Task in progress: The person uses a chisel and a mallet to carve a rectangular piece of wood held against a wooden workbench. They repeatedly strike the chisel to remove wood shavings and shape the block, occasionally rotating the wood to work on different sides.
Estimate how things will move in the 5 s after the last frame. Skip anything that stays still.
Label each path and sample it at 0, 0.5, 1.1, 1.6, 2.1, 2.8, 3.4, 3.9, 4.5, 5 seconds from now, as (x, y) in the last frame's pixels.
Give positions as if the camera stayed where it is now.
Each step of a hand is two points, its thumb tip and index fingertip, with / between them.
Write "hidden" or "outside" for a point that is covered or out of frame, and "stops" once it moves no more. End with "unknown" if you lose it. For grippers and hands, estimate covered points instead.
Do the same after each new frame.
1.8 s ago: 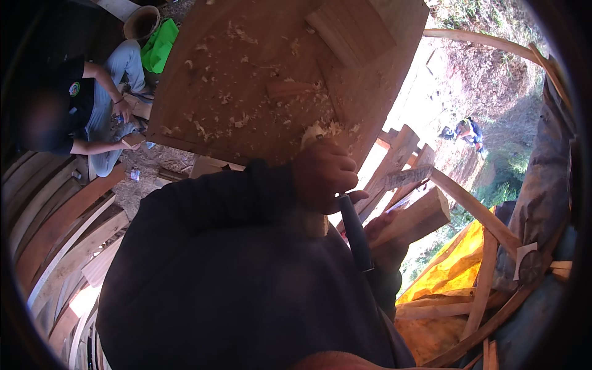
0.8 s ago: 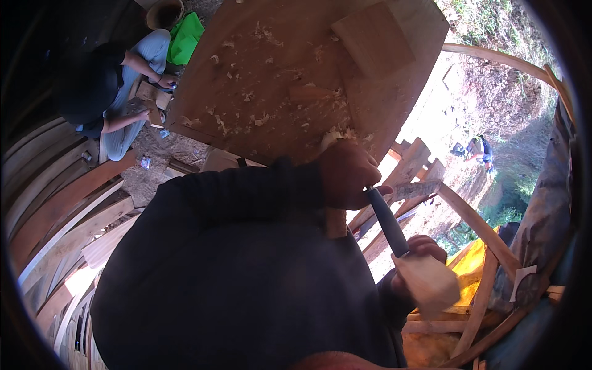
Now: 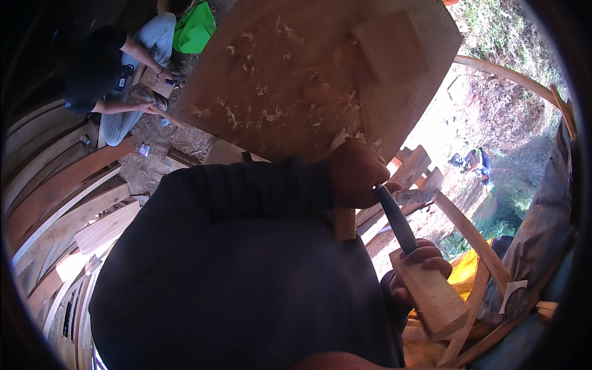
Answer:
chisel with dark blue handle: (390, 207) (391, 202) (389, 190) (362, 90) (344, 165) (374, 223) (370, 220) (372, 218) (384, 224) (395, 209)
wooden block used as a mallet: (429, 294) (440, 282) (424, 232) (382, 190) (347, 197) (372, 190) (377, 186) (420, 286) (406, 288) (431, 287)
left hand: (394, 192)/(366, 185) (393, 187)/(367, 179) (391, 178)/(371, 175) (398, 108)/(378, 129) (386, 165)/(360, 167) (379, 207)/(364, 194) (376, 204)/(359, 193) (378, 200)/(359, 191) (388, 194)/(377, 194) (379, 189)/(386, 187)
right hand: (390, 281)/(425, 246) (405, 256)/(423, 234) (391, 230)/(396, 220) (355, 211)/(357, 200) (329, 218)/(327, 196) (342, 218)/(344, 197) (347, 212)/(342, 205) (384, 277)/(407, 244) (378, 289)/(409, 263) (396, 253)/(401, 250)

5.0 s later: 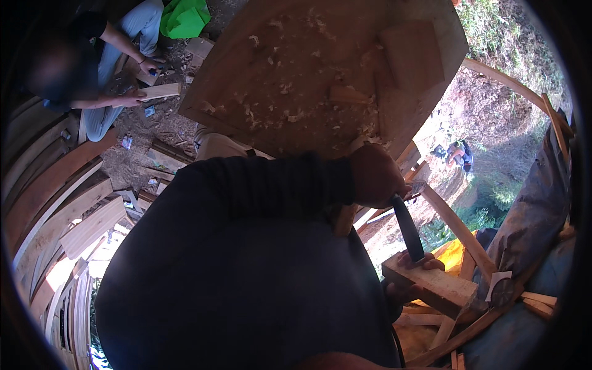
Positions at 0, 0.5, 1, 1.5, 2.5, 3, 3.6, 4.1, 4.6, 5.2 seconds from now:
chisel with dark blue handle: (402, 215) (398, 213) (380, 194) (387, 89) (371, 126) (342, 183) (381, 222) (441, 185) (407, 168) (384, 164)
wooden block used as a mallet: (430, 284) (426, 281) (419, 243) (345, 199) (369, 216) (396, 236) (383, 230) (388, 229) stops
long partly carved wood piece: (345, 216) (345, 216) (345, 216) (345, 216) (347, 159) (362, 175) (381, 208) stops
left hand: (388, 195)/(395, 193) (390, 194)/(384, 193) (400, 174)/(376, 174) (405, 93)/(373, 109) (366, 135)/(367, 114) (343, 175)/(367, 169) (389, 228)/(382, 203) (448, 196)/(409, 187) (417, 182)/(387, 178) (395, 187)/(375, 182)
right hand: (401, 254)/(402, 250) (401, 270)/(421, 256) (404, 254)/(401, 228) (342, 234)/(337, 201) (361, 228)/(355, 216) (395, 236)/(387, 226) (382, 231)/(375, 225) (386, 231)/(378, 223) (377, 232)/(374, 226) (378, 235)/(378, 228)

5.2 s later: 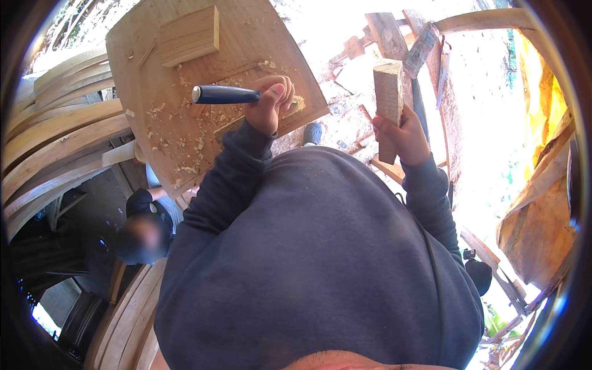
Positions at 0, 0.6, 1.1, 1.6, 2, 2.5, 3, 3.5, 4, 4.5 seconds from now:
chisel with dark blue handle: (243, 95) (247, 99) (248, 93) (248, 87) (252, 85) (256, 83) (273, 78) (258, 86) (245, 90) (248, 85)
wooden block used as a mallet: (388, 106) (366, 58) (172, 159) (166, 125) (162, 106) (193, 116) (210, 55) (200, 76) (204, 99) (170, 98)
left hand: (283, 84)/(274, 102) (283, 86)/(275, 104) (275, 78)/(284, 87) (280, 81)/(272, 97) (287, 80)/(278, 98) (290, 81)/(280, 99) (293, 80)/(286, 98) (290, 82)/(282, 100) (286, 80)/(282, 100) (276, 82)/(278, 93)
right hand: (375, 118)/(378, 111) (349, 87)/(354, 68) (198, 129)/(147, 98) (198, 93)/(163, 76) (230, 102)/(190, 64) (238, 99)/(182, 59) (269, 51)/outside (289, 37)/(230, 2) (264, 60)/(188, 24) (245, 73)/(169, 31)

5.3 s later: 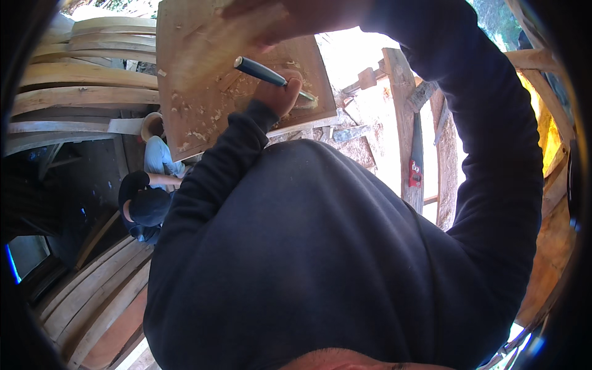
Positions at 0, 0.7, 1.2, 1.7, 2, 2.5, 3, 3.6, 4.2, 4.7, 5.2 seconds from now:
chisel with dark blue handle: (272, 78) (236, 49) (262, 90) (254, 91) (252, 90) (238, 99) (259, 56) (275, 83) (271, 93) (267, 95) (266, 94)
wooden block used as a mallet: (225, 46) (328, 29) (314, 102) (320, 88) (298, 106) (337, 84) (358, 78) (365, 89) (360, 77) (307, 49) (258, 68)
long partly carved wood piece: (301, 102) (301, 102) (267, 110) (270, 109) (269, 111) (272, 108) (302, 99) stops
left hand: (295, 81)/(293, 89) (253, 47)/(269, 55) (253, 104)/(253, 98) (251, 107)/(253, 103) (252, 105)/(255, 103) (243, 109)/(244, 115) (281, 52)/(271, 70) (303, 78)/(293, 94) (300, 82)/(301, 94) (298, 82)/(297, 95) (296, 82)/(296, 88)
right hand: (280, 35)/(251, 12) (340, 57)/(340, 30) (334, 115)/(331, 89) (335, 110)/(332, 84) (322, 120)/(317, 94) (348, 105)/(357, 81) (364, 99)/(376, 80) (370, 109)/(382, 90) (366, 104)/(379, 80) (346, 71)/(343, 16) (301, 63)/(272, 22)

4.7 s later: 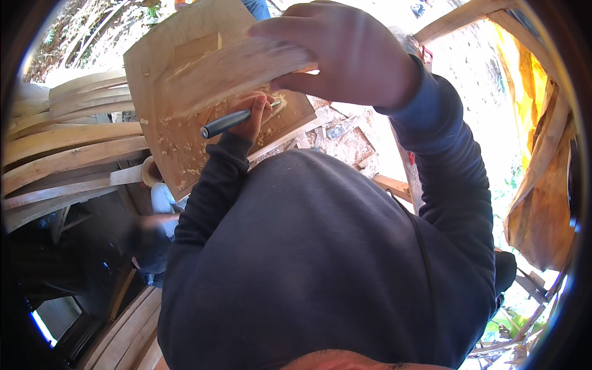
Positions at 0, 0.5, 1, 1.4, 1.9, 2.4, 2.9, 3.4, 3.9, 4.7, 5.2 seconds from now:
chisel with dark blue handle: (239, 117) (238, 117) (239, 115) (241, 112) (243, 112) (242, 111) (247, 112) (245, 110) (238, 109) (239, 106) (238, 104)
wooden block used as a mallet: (240, 70) (199, 106) (194, 113) (198, 111) (188, 115) (165, 115) (202, 115) (175, 115) (167, 79) (191, 106) (201, 96)
left hand: (262, 96)/(267, 108) (262, 97)/(265, 102) (261, 94)/(266, 106) (263, 92)/(268, 105) (264, 94)/(268, 103) (265, 93)/(269, 101) (266, 94)/(269, 100) (267, 93)/(270, 100) (263, 91)/(266, 96) (261, 88)/(263, 98) (267, 84)/(268, 85)
right hand: (285, 76)/(263, 24) (236, 86)/(198, 59) (222, 95)/(184, 75) (227, 99)/(192, 81) (219, 107)/(189, 86) (217, 108)/(185, 83) (220, 110)/(186, 89) (224, 101)/(194, 83) (213, 77)/(182, 48) (228, 89)/(207, 82) (241, 89)/(206, 53)

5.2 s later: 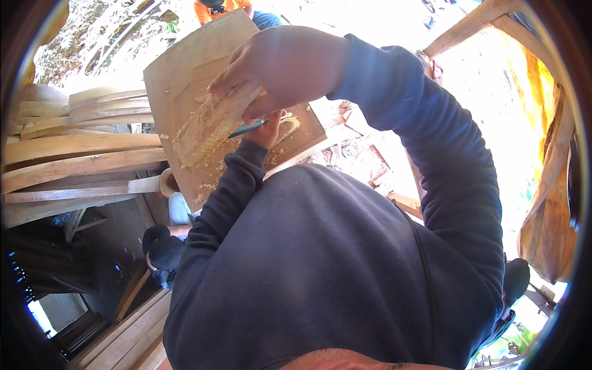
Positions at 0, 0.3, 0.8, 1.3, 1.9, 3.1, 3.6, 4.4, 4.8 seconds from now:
chisel with dark blue handle: (253, 125) (259, 121) (259, 120) (260, 120) (261, 119) (238, 105) (245, 100) (250, 94) (259, 96)
wooden block used as a mallet: (217, 120) (224, 121) (211, 132) (208, 127) (211, 119) (292, 71) (350, 106) (261, 50) (210, 66)
left hand: (281, 106)/(282, 107) (280, 108)/(281, 111) (280, 109)/(281, 111) (282, 105)/(284, 116) (287, 105)/(285, 116) (261, 98)/(259, 94) (266, 93)/(270, 94) (269, 94)/(274, 97) (275, 96)/(280, 99)
right hand: (253, 115)/(221, 80) (258, 116)/(226, 87) (240, 124)/(211, 101) (231, 117)/(209, 96) (237, 114)/(215, 90) (309, 84)/(305, 68) (355, 107)/(348, 112) (287, 54)/(286, 33) (221, 51)/(219, 31)

